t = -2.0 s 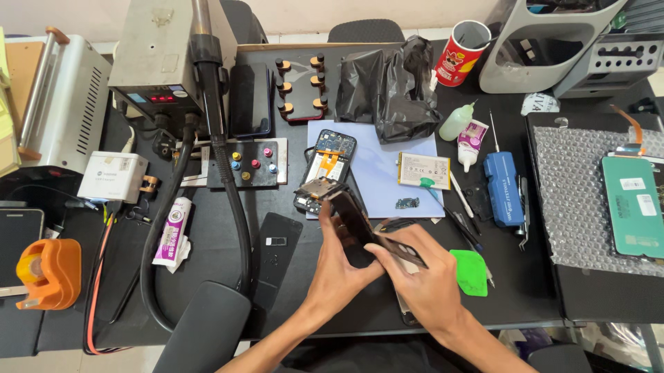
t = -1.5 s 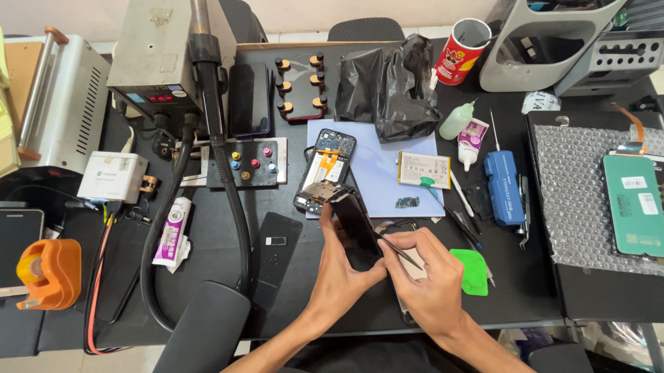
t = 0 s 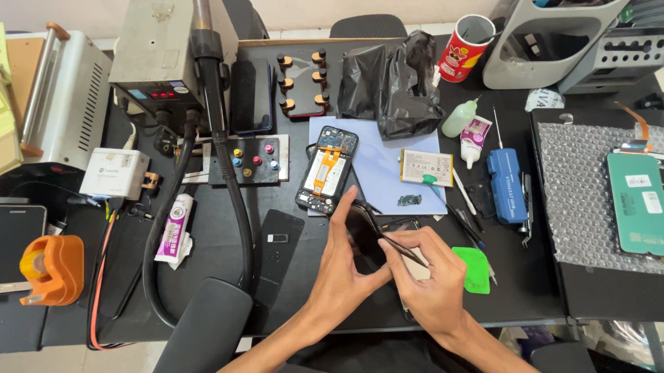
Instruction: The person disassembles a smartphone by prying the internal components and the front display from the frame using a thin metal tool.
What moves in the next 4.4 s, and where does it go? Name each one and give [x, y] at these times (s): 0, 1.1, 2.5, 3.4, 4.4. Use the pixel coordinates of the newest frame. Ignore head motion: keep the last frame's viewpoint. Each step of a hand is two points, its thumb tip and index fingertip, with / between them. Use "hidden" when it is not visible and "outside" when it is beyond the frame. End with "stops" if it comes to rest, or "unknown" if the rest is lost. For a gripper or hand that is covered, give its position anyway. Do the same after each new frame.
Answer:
phone mid-frame with black and silver plate: [369, 238] [380, 235] [357, 226] [364, 221] [380, 207]
phone display panel with orange flex cable: [362, 239] [372, 239] [346, 226] [344, 209] [343, 217]
thin metal pry blade with black handle: [403, 250] [429, 242] [445, 234] [454, 246] [454, 246]
left hand: [400, 264]/[349, 188] [398, 268]/[349, 195] [351, 240]/[356, 188] [356, 243]/[327, 174] [348, 238]/[330, 171]
right hand: [385, 244]/[394, 238] [404, 240]/[412, 231] [447, 243]/[455, 228] [367, 278]/[373, 228] [392, 273]/[389, 218]

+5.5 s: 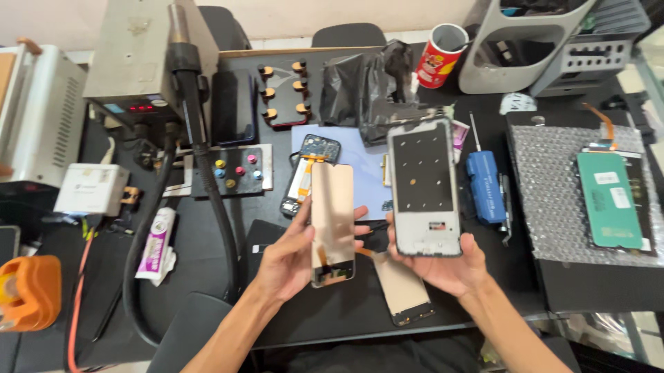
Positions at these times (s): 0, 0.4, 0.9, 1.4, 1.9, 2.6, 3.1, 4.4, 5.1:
phone mid-frame with black and silver plate: [423, 188] [426, 210] [427, 209] [551, 214] [562, 224] [564, 224] [551, 224] [531, 227] [527, 229]
phone display panel with orange flex cable: [333, 224] [334, 213] [343, 214] [348, 205] [427, 186] [440, 198] [432, 210] [417, 215] [415, 210]
left hand: [312, 229]/[331, 183] [304, 205]/[326, 183] [302, 250]/[335, 181] [340, 218]/[348, 186] [420, 185]/[419, 175] [427, 212]/[424, 188] [411, 235]/[415, 200] [402, 220]/[403, 211] [376, 201]/[398, 202]
right hand: [471, 236]/[401, 210] [492, 259]/[399, 238] [493, 254]/[400, 236] [605, 278]/[498, 240] [620, 289]/[509, 245] [623, 293]/[510, 250] [610, 292]/[501, 254] [593, 294]/[486, 255] [591, 295]/[485, 256]

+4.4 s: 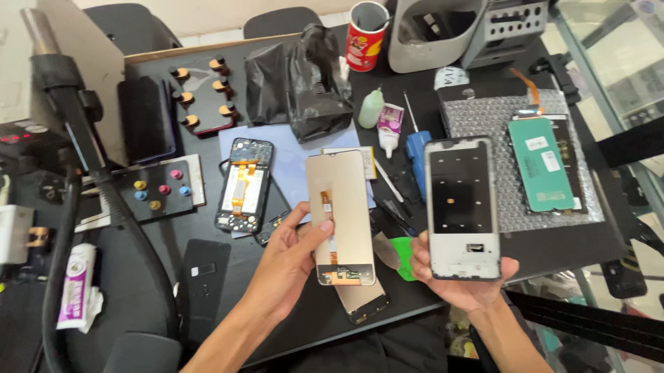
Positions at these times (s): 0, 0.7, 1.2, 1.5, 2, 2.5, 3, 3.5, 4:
phone mid-frame with black and silver plate: [462, 208] [458, 211] [455, 211] [452, 212] [455, 221] [406, 205] [402, 219] [326, 243] [311, 250]
phone display panel with orange flex cable: [340, 218] [340, 211] [339, 212] [337, 212] [317, 213] [271, 127] [294, 109] [291, 117] [291, 117]
left hand: [329, 225]/[332, 213] [301, 207]/[327, 203] [296, 204]/[324, 205] [289, 204]/[323, 205] [285, 218]/[308, 209] [261, 132]/[270, 126] [285, 114]/[290, 105] [283, 191]/[323, 166] [237, 200]/[306, 176]
right hand: [522, 266]/[425, 242] [519, 269]/[423, 244] [516, 267]/[421, 244] [512, 267]/[417, 244] [511, 270]/[422, 247] [460, 248]/[381, 234] [462, 258]/[374, 253] [330, 315]/[362, 245] [336, 309]/[351, 279]

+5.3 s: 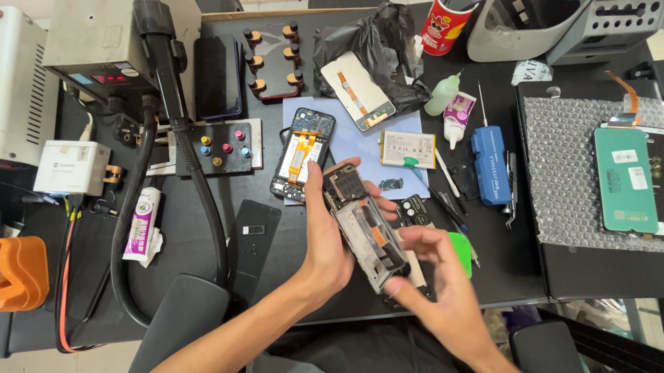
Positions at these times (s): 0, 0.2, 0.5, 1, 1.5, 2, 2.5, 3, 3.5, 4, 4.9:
phone mid-frame with black and silver plate: [365, 226] [356, 228] [367, 232] [366, 243] [376, 225] [359, 239] [358, 249] [351, 265] [333, 232] [328, 247] [328, 257]
silver-handled craft knife: [447, 173] [447, 173] [447, 173] [447, 173] [447, 173] [447, 173] [447, 173] [447, 173] [447, 173] [446, 166] [476, 231]
left hand: [309, 168]/[360, 161] [303, 174]/[344, 170] [270, 185]/[331, 174] [281, 186]/[314, 169] [336, 226]/[348, 195] [338, 215]/[340, 214] [352, 230]/[349, 228] [329, 207]/[355, 211] [307, 190]/[331, 194] [307, 207]/[321, 208] [316, 218]/[314, 201]
right hand: [389, 281]/[403, 240] [368, 296]/[388, 230] [430, 250]/[373, 243] [426, 256]/[371, 252] [375, 283]/[419, 252] [365, 290]/[396, 253] [354, 309]/[373, 220] [386, 316]/[335, 259] [367, 262]/[355, 236] [455, 185]/[460, 175] [442, 218]/[451, 208]

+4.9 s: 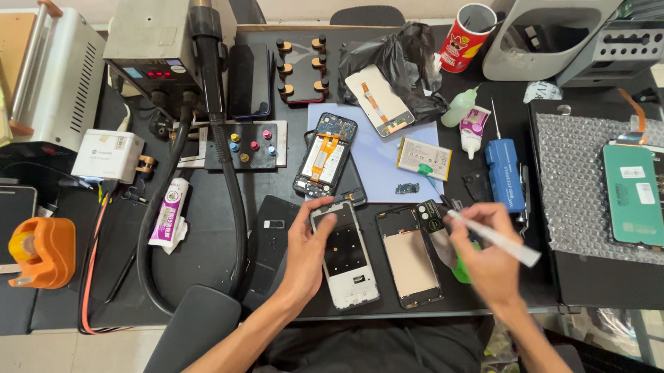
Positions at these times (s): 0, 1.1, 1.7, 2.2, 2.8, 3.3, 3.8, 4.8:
phone mid-frame with black and silver plate: [344, 255] [346, 256] [352, 255] [353, 256] [362, 255] [342, 247] [352, 222] [342, 241]
silver-handled craft knife: [490, 236] [387, 304] [415, 299] [451, 308] [498, 320] [433, 269] [433, 257] [435, 318]
left hand: [335, 217]/[333, 200] [325, 233]/[325, 221] [320, 231]/[322, 212] [327, 230]/[327, 216] [324, 226]/[328, 215] [312, 211]/[316, 202] [330, 183]/[339, 179] [320, 221]/[328, 197]
right hand: [456, 224]/[466, 215] [358, 314]/[370, 282] [382, 293]/[394, 274] [617, 339]/[607, 332] [465, 293]/[466, 287] [391, 268]/[403, 258] [397, 260]/[410, 243] [409, 293]/[414, 282]

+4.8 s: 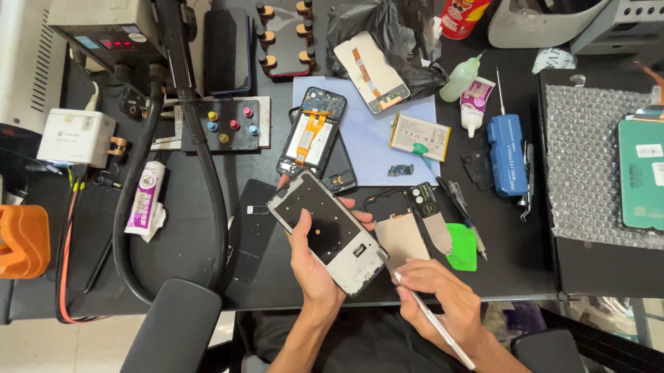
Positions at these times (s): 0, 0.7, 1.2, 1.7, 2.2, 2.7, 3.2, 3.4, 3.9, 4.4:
silver-handled craft knife: [427, 314] [427, 312] [427, 313] [426, 323] [422, 322] [423, 320] [416, 311] stops
left hand: [302, 211]/[312, 184] [294, 211]/[327, 197] [293, 212]/[306, 184] [292, 212]/[324, 193] [288, 213]/[325, 196] [288, 213]/[318, 190] [300, 210]/[294, 177] stops
right hand: [401, 286]/[406, 275] [398, 284]/[407, 274] [398, 285]/[407, 278] [396, 295]/[402, 287] [396, 294]/[405, 286] [399, 291]/[405, 283] [392, 291]/[396, 275] [389, 294]/[392, 280] [387, 291]/[390, 273] [388, 292]/[391, 274]

